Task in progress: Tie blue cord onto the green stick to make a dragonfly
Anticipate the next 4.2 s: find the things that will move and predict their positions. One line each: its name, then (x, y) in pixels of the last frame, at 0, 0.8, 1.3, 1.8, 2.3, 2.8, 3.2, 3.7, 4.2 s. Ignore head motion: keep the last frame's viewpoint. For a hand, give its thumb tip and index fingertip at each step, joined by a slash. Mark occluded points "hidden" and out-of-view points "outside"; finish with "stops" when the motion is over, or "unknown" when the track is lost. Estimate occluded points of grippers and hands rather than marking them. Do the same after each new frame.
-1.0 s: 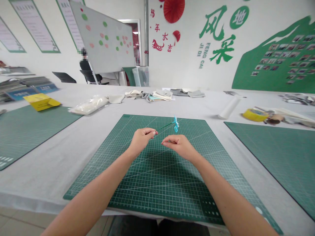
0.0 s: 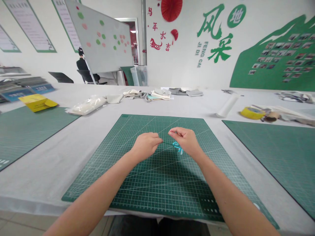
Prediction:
green stick with blue cord ornament: (178, 147) (183, 127) (176, 120) (174, 117) (173, 117) (175, 121) (171, 118) (178, 124) (179, 125)
left hand: (159, 142)/(161, 145) (159, 136)/(163, 137) (157, 133)/(160, 131) (157, 133)/(159, 130) (156, 133)/(158, 130) (159, 136)/(161, 133) (158, 134)/(159, 131) (161, 138)/(164, 134) (160, 137)/(164, 134)
right hand: (169, 133)/(168, 135) (167, 139)/(167, 141) (165, 143)/(165, 145) (171, 135)/(171, 136) (175, 134)/(171, 128) (161, 138)/(160, 142) (169, 130)/(166, 128) (166, 132)/(165, 141) (166, 132)/(170, 143)

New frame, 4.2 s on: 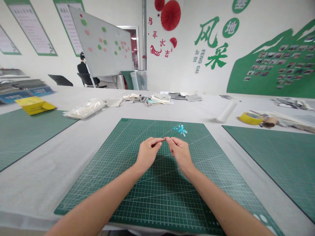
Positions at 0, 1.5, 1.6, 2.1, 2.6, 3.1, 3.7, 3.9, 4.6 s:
green stick with blue cord ornament: (181, 130) (173, 128) (172, 129) (163, 141) (164, 142) (163, 140) (163, 142) (162, 144) (161, 145)
left hand: (162, 143)/(165, 140) (164, 141)/(165, 139) (163, 140)/(165, 138) (163, 144)/(163, 147) (164, 144)/(165, 147) (163, 143)/(165, 142) (151, 135)/(161, 135) (149, 134)/(160, 135) (153, 134)/(162, 134)
right hand: (168, 138)/(172, 150) (166, 142)/(168, 151) (166, 143)/(166, 151) (167, 146)/(166, 151) (168, 147)/(166, 152) (166, 147)/(165, 151) (166, 148)/(165, 152) stops

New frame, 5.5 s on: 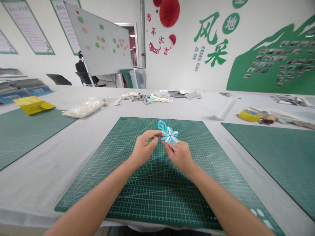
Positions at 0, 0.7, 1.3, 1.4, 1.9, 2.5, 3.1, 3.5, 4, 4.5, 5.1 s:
green stick with blue cord ornament: (169, 135) (169, 116) (175, 124) (180, 129) (186, 140) (196, 157) (174, 121) (175, 126) (179, 141) (183, 157) (187, 134)
left hand: (159, 138)/(164, 135) (156, 135)/(159, 139) (156, 137)/(159, 140) (157, 139)/(160, 141) (157, 143)/(158, 147) (165, 146)/(169, 151) (155, 135)/(158, 138) (154, 136)/(158, 139) (157, 142)/(158, 146) (160, 147)/(161, 150) (161, 140)/(164, 143)
right hand: (165, 143)/(165, 149) (165, 138)/(162, 140) (166, 141)/(162, 142) (167, 140)/(164, 141) (171, 137)/(167, 139) (171, 140)/(171, 141) (162, 145)/(161, 148) (162, 145)/(161, 148) (167, 139)/(165, 141) (171, 138)/(170, 140) (168, 142)/(168, 143)

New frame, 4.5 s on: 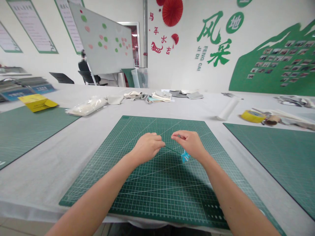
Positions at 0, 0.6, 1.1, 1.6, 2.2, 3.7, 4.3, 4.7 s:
green stick with blue cord ornament: (185, 156) (189, 133) (177, 122) (177, 125) (179, 131) (177, 121) (178, 126) (179, 130)
left hand: (161, 145)/(162, 148) (163, 139)/(166, 142) (157, 134)/(160, 136) (156, 135)/(160, 137) (158, 138)/(160, 141) (155, 133)/(159, 135) (156, 136)/(160, 138) (157, 137)/(159, 141)
right hand: (173, 137)/(172, 139) (170, 140)/(170, 142) (165, 144)/(164, 147) (164, 144)/(163, 148) (164, 145)/(161, 148) (165, 142)/(163, 146) (163, 145)/(161, 150) (163, 145)/(162, 150)

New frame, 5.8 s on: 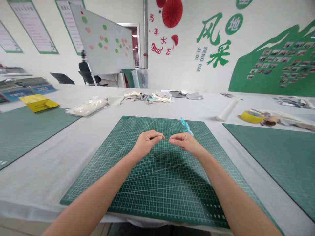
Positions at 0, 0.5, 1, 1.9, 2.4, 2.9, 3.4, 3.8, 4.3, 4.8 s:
green stick with blue cord ornament: (187, 128) (176, 120) (174, 119) (187, 144) (196, 163) (181, 125) (179, 127) (179, 128) (180, 135) (185, 160)
left hand: (162, 138)/(166, 140) (160, 136)/(162, 135) (159, 136)/(161, 134) (162, 142)/(163, 144) (167, 147)/(170, 150) (160, 135)/(162, 137) (158, 135)/(160, 136) (158, 136)/(160, 137) (158, 139)/(161, 140) (164, 147)/(166, 150)
right hand: (170, 141)/(169, 143) (165, 144)/(163, 147) (165, 144)/(164, 146) (171, 138)/(167, 139) (172, 139)/(172, 142) (165, 144)/(164, 147) (163, 145)/(161, 149) (163, 147)/(160, 150) (163, 146)/(161, 151) (171, 138)/(170, 142)

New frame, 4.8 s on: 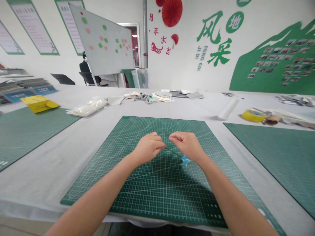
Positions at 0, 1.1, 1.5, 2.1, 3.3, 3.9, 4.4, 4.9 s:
green stick with blue cord ornament: (185, 160) (185, 132) (181, 129) (180, 130) (188, 162) (186, 128) (185, 125) (185, 129)
left hand: (163, 146)/(166, 150) (160, 136)/(162, 137) (158, 135)/(160, 136) (157, 136)/(160, 137) (166, 148)/(170, 152) (162, 136)/(163, 137) stops
right hand: (171, 138)/(170, 141) (164, 143)/(164, 145) (161, 146)/(160, 149) (162, 145)/(159, 148) (170, 142)/(170, 145) (167, 144)/(167, 146) (169, 140)/(168, 141) (169, 140)/(167, 129)

